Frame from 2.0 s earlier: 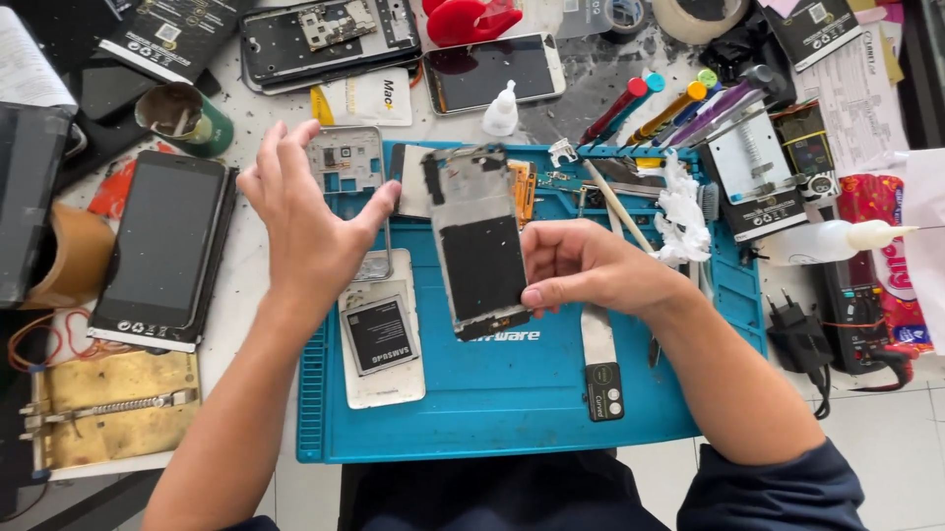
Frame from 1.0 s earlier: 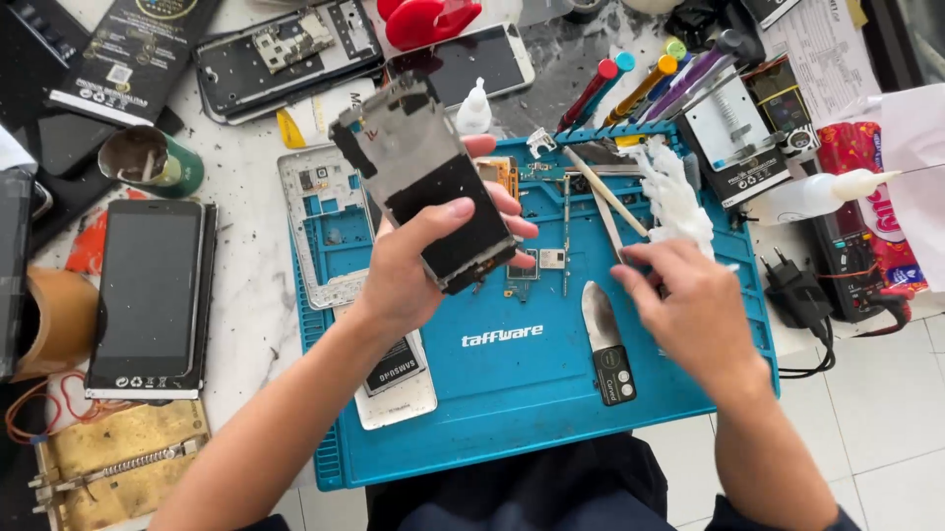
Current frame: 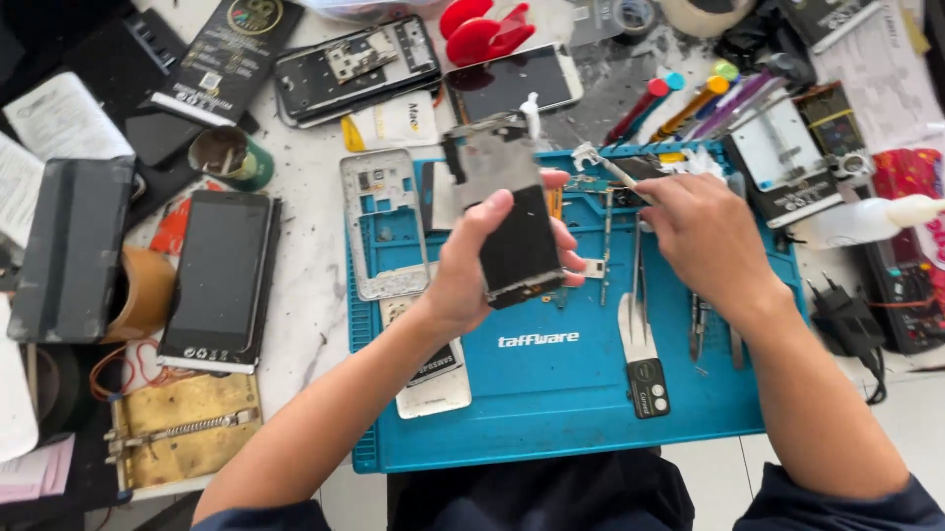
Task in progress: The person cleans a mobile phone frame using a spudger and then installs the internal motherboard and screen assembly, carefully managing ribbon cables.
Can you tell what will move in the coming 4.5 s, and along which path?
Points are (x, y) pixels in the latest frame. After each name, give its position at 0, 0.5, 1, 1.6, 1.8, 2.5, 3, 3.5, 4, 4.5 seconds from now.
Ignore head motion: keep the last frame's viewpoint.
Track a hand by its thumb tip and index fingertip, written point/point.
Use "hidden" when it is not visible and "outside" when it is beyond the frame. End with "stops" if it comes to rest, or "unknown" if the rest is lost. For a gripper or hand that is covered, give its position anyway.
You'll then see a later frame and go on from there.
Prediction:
grey and black phone midframe plate: (503, 209) (452, 231) (443, 218) (459, 227) (460, 228) (496, 241) (501, 244) (509, 246) (518, 265) (529, 287)
slim metal blade spudger: (626, 178) (612, 185) (523, 228) (524, 250) (524, 252) (588, 219) (577, 247) (584, 269) (571, 297) (587, 321)
crumpled white tissue: (697, 165) (653, 199) (675, 204) stops
left hand: (508, 196)/(567, 183) (478, 241)/(496, 194) (473, 224)/(479, 173) (488, 224)/(494, 182) (491, 230)/(481, 179) (529, 266)/(535, 243) (536, 275)/(530, 250) (547, 288)/(537, 255) (561, 322)/(553, 285) (555, 335)/(549, 305)
right hand: (645, 212)/(639, 189) (624, 189)/(626, 184) (543, 239)/(518, 232) (536, 255)/(528, 249) (535, 256)/(527, 251) (562, 209)/(554, 209) (549, 271)/(542, 269) (559, 283)/(549, 284) (557, 296)/(544, 302) (558, 309)/(543, 320)

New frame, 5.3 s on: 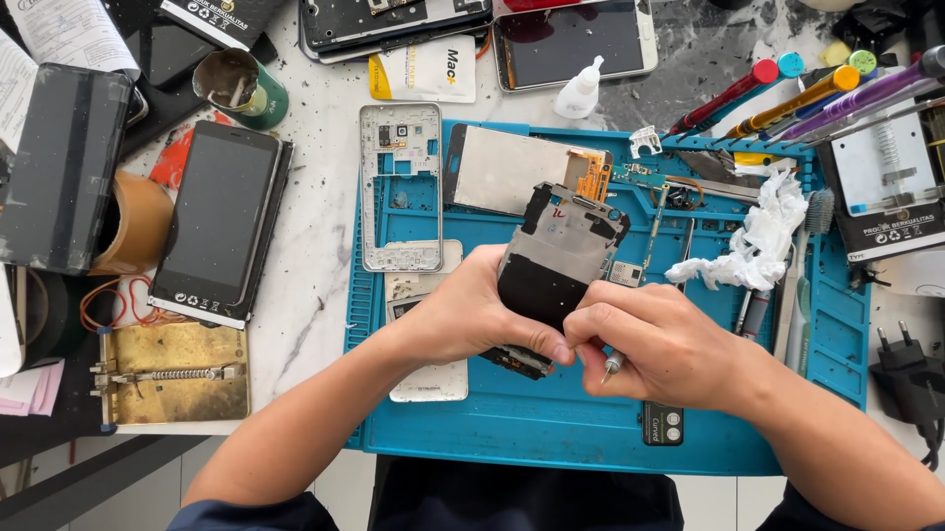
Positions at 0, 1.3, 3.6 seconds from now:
grey and black phone midframe plate: (552, 276) (544, 278) (591, 219)
slim metal blade spudger: (614, 361) (611, 365) (674, 245)
left hand: (574, 359)/(575, 298) (577, 357)/(571, 301) (856, 444)/(865, 442)
right hand: (576, 342)/(570, 348) (574, 358)/(562, 331) (619, 221)/(645, 239)

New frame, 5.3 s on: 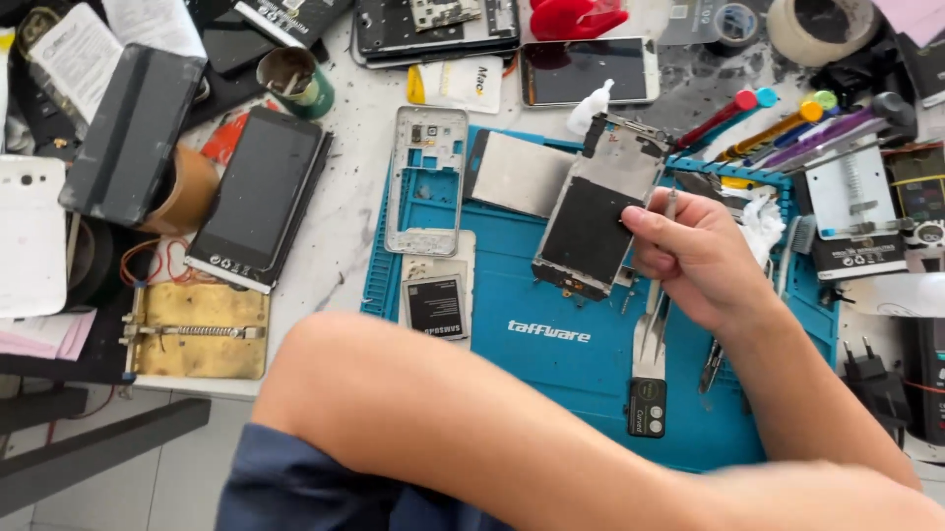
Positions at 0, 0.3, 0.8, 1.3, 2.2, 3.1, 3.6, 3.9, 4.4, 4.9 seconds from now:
grey and black phone midframe plate: (601, 207) (614, 196) (603, 211) (579, 230) (564, 240) (559, 248) (561, 265) stops
slim metal blade spudger: (666, 229) (676, 226) (667, 233) (649, 245) (659, 197) (634, 238) (586, 236) (584, 239) (578, 238) (574, 244)
left hand: outside (656, 330)/(658, 344) (518, 219)/(521, 207) (540, 253)/(546, 227) (545, 258)/(558, 199) (539, 240)/(576, 210) (543, 245)/(590, 232) (550, 245)/(597, 232) (545, 246)/(587, 233) (544, 252)/(584, 233)
right hand: (630, 216)/(652, 215) (640, 214)/(667, 217) (630, 218)/(629, 223) (604, 242)/(599, 245) (668, 207)/(651, 156) (603, 229)/(601, 211) (596, 242)/(588, 231) (595, 245)/(587, 234) (589, 241)/(582, 236) (589, 246)/(579, 241)

